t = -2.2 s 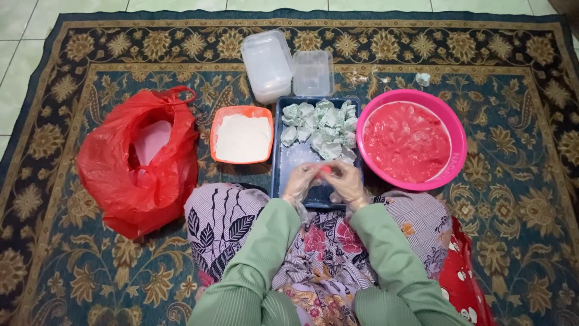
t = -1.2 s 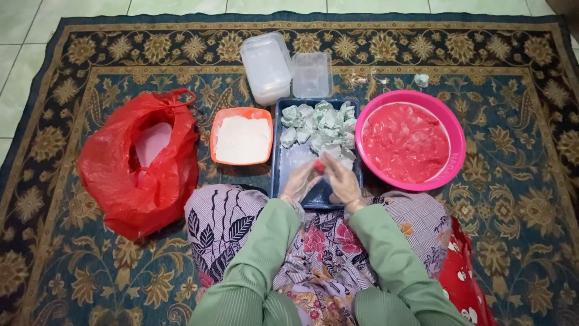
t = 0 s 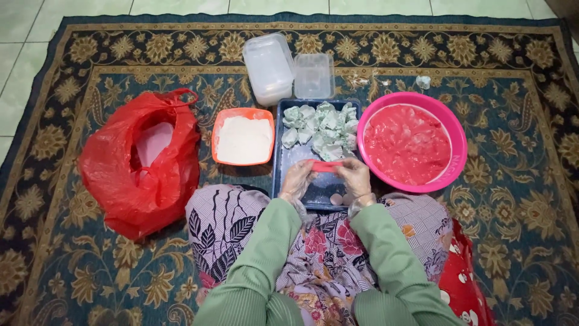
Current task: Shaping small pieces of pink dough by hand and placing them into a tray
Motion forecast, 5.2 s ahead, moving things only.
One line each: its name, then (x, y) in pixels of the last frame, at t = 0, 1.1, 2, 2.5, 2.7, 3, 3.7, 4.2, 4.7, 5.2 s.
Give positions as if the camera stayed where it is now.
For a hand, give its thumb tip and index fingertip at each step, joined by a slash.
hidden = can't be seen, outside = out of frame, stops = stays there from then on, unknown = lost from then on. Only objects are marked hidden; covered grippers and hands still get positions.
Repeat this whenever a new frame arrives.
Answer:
left hand: (313, 162)/(315, 161) (319, 165)/(321, 166) (313, 161)/(314, 162) (328, 165)/(328, 168) (320, 164)/(321, 168) (323, 166)/(325, 171) (315, 163)/(315, 165) (307, 158)/(309, 160) (328, 164)/(328, 167) (323, 166)/(325, 170)
right hand: (333, 167)/(336, 160) (315, 176)/(324, 154) (336, 163)/(340, 158) (322, 171)/(325, 159) (312, 182)/(318, 157) (316, 181)/(317, 166) (327, 172)/(328, 164) (339, 162)/(342, 161) (319, 169)/(321, 163) (316, 175)/(317, 164)

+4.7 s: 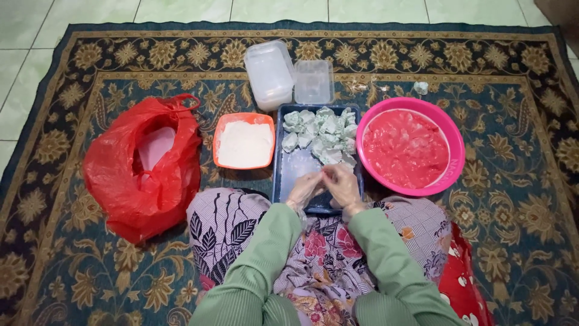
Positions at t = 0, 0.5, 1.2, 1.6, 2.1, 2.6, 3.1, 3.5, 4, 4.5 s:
left hand: (327, 170)/(327, 173) (323, 172)/(324, 176) (310, 169)/(312, 167) (313, 166)/(316, 165) (319, 168)/(320, 168) (323, 171)/(322, 175) (315, 167)/(316, 168) (314, 166)/(315, 168) (322, 171)/(323, 172) (320, 177)/(319, 173)
right hand: (319, 175)/(320, 169) (315, 181)/(316, 170) (334, 170)/(337, 166) (340, 162)/(347, 153) (311, 187)/(321, 160) (314, 179)/(319, 174) (334, 169)/(336, 164) (336, 166)/(343, 160) (315, 186)/(320, 163) (315, 180)/(319, 172)

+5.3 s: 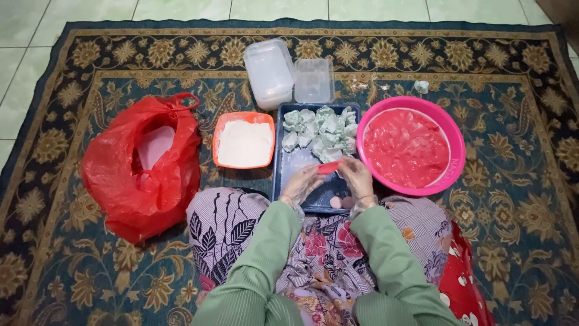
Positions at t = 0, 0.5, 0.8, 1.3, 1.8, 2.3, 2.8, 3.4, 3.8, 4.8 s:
small piece of pink dough: (327, 168) (321, 174) (323, 176) (325, 175) (328, 171) (327, 166) (321, 174) stops
left hand: (318, 167)/(320, 164) (319, 168)/(323, 171) (323, 170)/(324, 174) (325, 170)/(325, 175) (317, 166)/(318, 168) (317, 164)/(319, 164) (320, 168)/(321, 171) (324, 175)/(323, 179) (317, 170)/(316, 170) (327, 172)/(328, 172)
right hand: (337, 163)/(341, 156) (313, 182)/(320, 161) (315, 183)/(318, 168) (321, 176)/(323, 170) (332, 170)/(334, 165) (336, 166)/(339, 154) (310, 185)/(316, 164) (319, 179)/(321, 175) (328, 172)/(329, 166) (314, 183)/(318, 165)

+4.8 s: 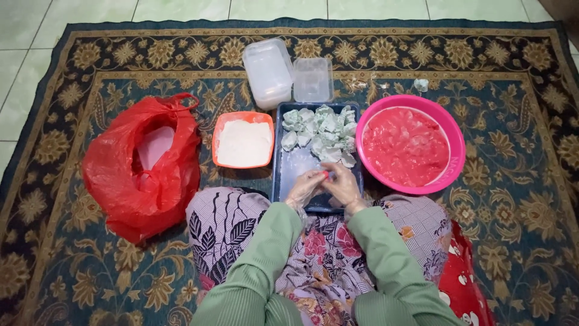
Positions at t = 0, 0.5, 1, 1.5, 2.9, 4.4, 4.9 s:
left hand: (328, 172)/(329, 172) (319, 171)/(317, 169) (316, 163)/(317, 164) (318, 166)/(322, 168) (320, 164)/(322, 165) (323, 171)/(325, 174) (323, 170)/(323, 169)
right hand: (315, 183)/(319, 165) (326, 175)/(326, 167) (342, 161)/(344, 151) (309, 187)/(316, 165) (330, 170)/(333, 157) (326, 178)/(322, 167) (317, 179)/(322, 170)

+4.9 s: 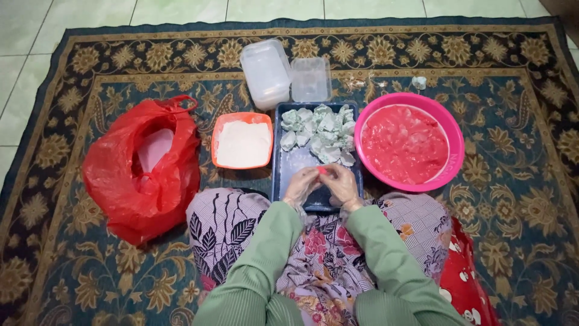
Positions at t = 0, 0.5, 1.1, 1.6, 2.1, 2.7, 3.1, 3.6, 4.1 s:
right hand: (314, 177)/(319, 168) (327, 175)/(328, 167) (321, 173)/(331, 150) (310, 177)/(314, 165) (325, 173)/(326, 166) (318, 174)/(318, 167) (310, 179)/(315, 164) (320, 177)/(320, 169) (336, 170)/(338, 165)

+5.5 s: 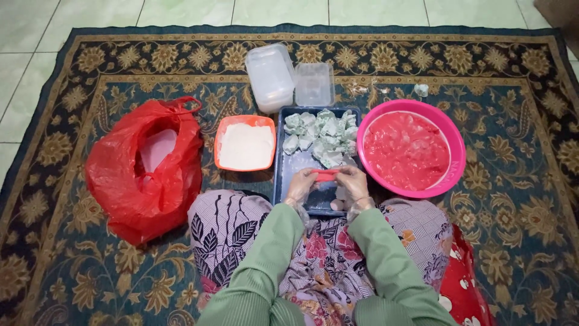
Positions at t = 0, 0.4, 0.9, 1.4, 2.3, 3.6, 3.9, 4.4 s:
right hand: (333, 176)/(335, 169) (327, 170)/(340, 152) (311, 182)/(319, 160) (320, 174)/(323, 170) (318, 178)/(323, 166) (317, 177)/(326, 161) (316, 183)/(317, 163) (316, 178)/(320, 170)

